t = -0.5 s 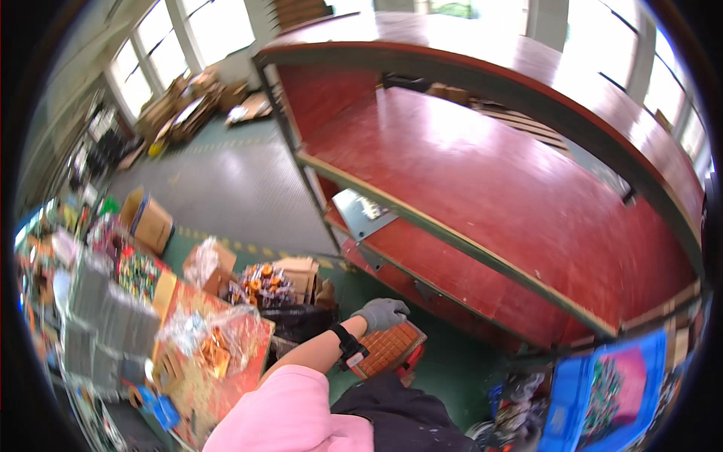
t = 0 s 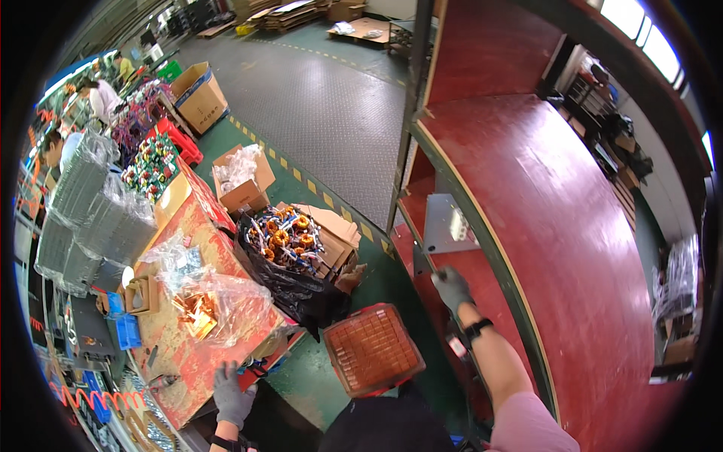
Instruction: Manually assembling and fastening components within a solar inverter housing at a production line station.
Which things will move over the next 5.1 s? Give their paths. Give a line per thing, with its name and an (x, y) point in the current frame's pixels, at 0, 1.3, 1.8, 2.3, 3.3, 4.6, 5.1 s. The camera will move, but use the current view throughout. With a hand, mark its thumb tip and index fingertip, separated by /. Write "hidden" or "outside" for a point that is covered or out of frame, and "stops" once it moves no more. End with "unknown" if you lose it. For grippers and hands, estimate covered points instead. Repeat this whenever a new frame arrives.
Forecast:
silver metal mounting plate with electronic modules and wires: hidden (474, 298) (414, 390) outside outside outside outside
left hand: (257, 389)/(237, 364) (251, 364)/(218, 331) (429, 433)/(436, 437) outside unknown
right hand: (434, 277)/(441, 270) (472, 363)/(476, 365) outside outside outside unknown

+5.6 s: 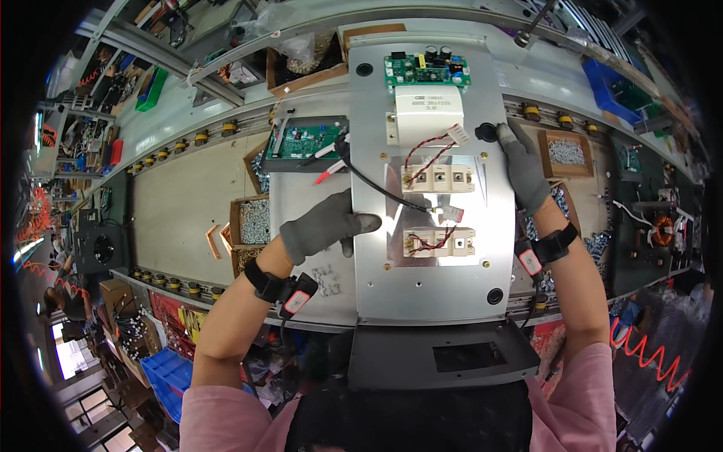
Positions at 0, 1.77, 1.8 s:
silver metal mounting plate with electronic modules and wires: (429, 186) (408, 169) (408, 169)
left hand: (381, 222)/(377, 217) (235, 259)/(236, 252) (231, 262)/(232, 256)
right hand: (501, 129)/(487, 123) (548, 367)/(551, 358) (551, 365)/(553, 357)

